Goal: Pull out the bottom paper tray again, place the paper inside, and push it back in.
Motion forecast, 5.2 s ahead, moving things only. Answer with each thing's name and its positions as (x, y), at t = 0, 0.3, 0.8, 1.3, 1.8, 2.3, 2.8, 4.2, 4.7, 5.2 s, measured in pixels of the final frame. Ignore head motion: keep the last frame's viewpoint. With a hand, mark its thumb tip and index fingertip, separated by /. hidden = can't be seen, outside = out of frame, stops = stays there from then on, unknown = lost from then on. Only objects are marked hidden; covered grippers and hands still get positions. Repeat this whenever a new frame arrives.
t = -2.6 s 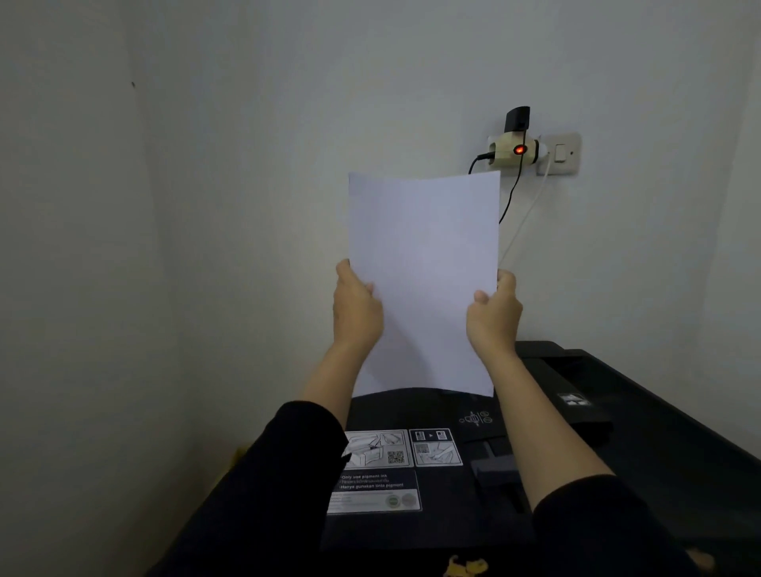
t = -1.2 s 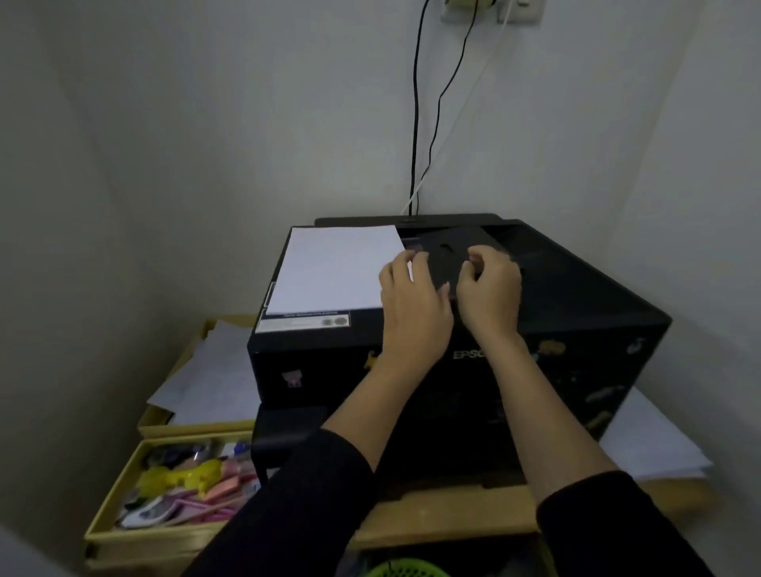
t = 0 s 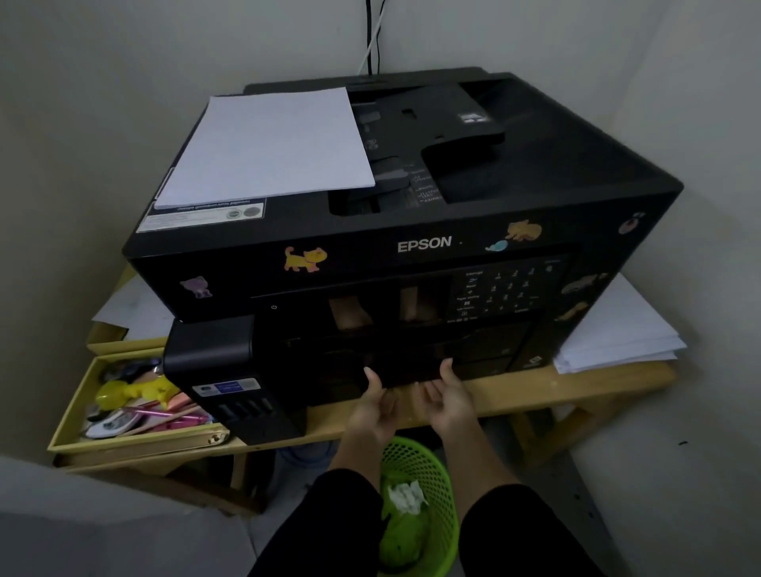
black printer paper tray: (407, 369) (406, 371) (409, 381) (410, 380) (415, 396) (425, 426) (437, 462) (431, 479) stops
left hand: (373, 361)/(395, 380) (370, 364)/(397, 377) (367, 367)/(398, 383) (399, 400)/(361, 381) (385, 448)/(368, 408) (396, 494)/(390, 458) (413, 544)/(406, 486) (417, 350)/(399, 323) (293, 151)/(272, 135) (260, 154)/(247, 164)
right hand: (440, 356)/(426, 366) (442, 357)/(426, 367) (442, 366)/(434, 398) (437, 387)/(445, 371) (426, 434)/(447, 399) (437, 504)/(464, 461) (454, 560)/(484, 506) (446, 344)/(452, 326) (382, 127)/(383, 146) (328, 144)/(354, 150)

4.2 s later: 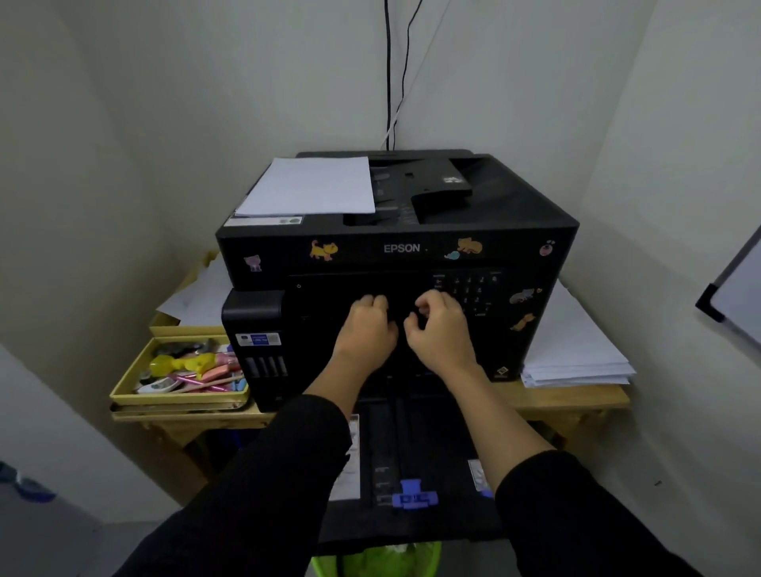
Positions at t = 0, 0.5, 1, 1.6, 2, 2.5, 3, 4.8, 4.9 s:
thin stack of white paper: (313, 184) (313, 184) (310, 180) (338, 135) (335, 81) (340, 82) (422, 102) hidden (403, 423)
left hand: (391, 318)/(382, 302) (323, 182)/(311, 174) (302, 186)/(293, 191) (299, 141)/(291, 149) (276, 111)/(267, 113) (273, 146)/(275, 119) (336, 150)/(338, 123) unknown
right hand: (410, 312)/(416, 303) (380, 173)/(377, 183) (347, 185)/(365, 191) (386, 149)/(391, 153) (373, 135)/(377, 119) (381, 141)/(383, 131) (486, 161)/(474, 146) unknown

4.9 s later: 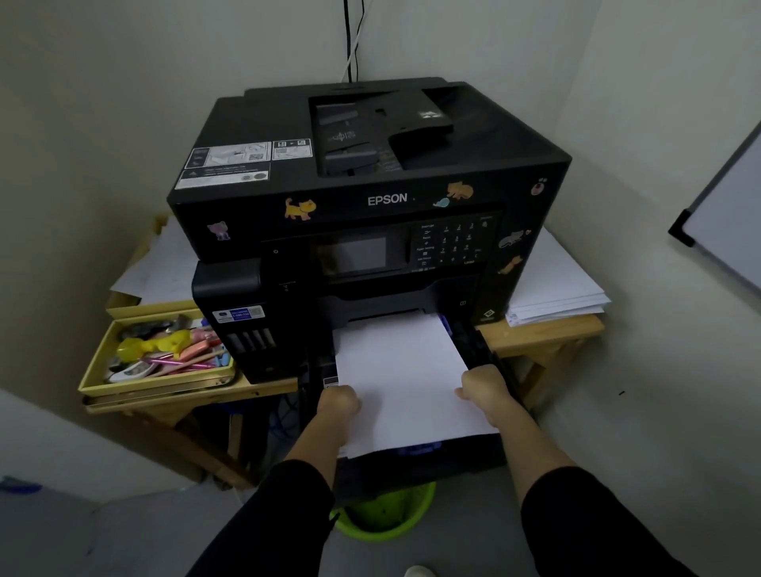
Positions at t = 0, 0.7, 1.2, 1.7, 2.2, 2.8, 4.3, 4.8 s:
thin stack of white paper: (402, 381) (397, 378) (398, 377) (396, 373) (396, 373) (396, 373) (385, 329) (387, 316)
black printer paper tray: (407, 402) (407, 402) (407, 402) (407, 402) (408, 395) (407, 387) (391, 344) (388, 325)
left hand: (344, 388)/(340, 394) (342, 398)/(337, 400) (336, 411)/(327, 418) (404, 425)/(377, 392) (383, 488)/(388, 422) (376, 470)/(387, 412) (339, 341)/(322, 373) (297, 299)/(313, 342)
right hand: (463, 386)/(468, 386) (466, 377)/(457, 366) (469, 382)/(467, 380) (428, 418)/(432, 383) (441, 478)/(423, 409) (445, 456)/(423, 402) (453, 329)/(478, 342) (460, 294)/(456, 315)

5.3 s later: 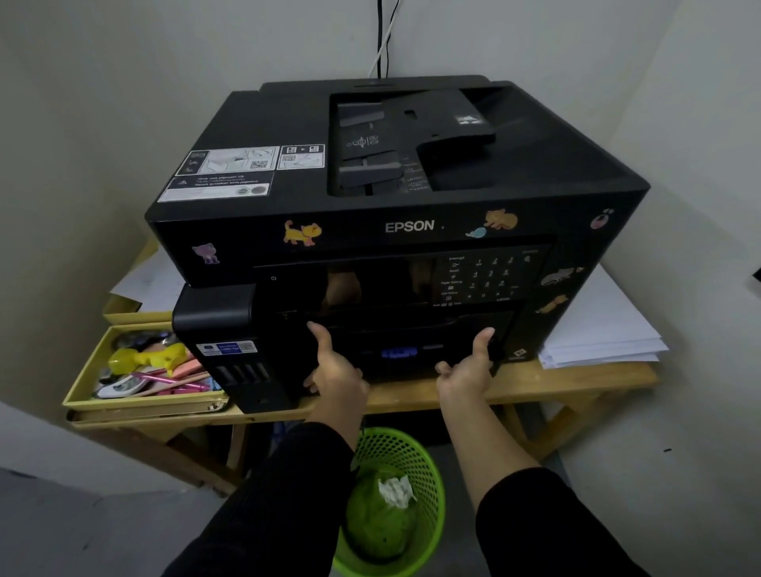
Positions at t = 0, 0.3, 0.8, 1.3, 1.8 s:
left hand: (316, 316)/(311, 368) (323, 317)/(332, 348) (321, 316)/(329, 333) (320, 317)/(333, 330) (358, 330)/(344, 330)
right hand: (486, 325)/(479, 348) (468, 315)/(477, 345) (470, 318)/(474, 335) (464, 320)/(467, 336) (465, 333)/(469, 316)

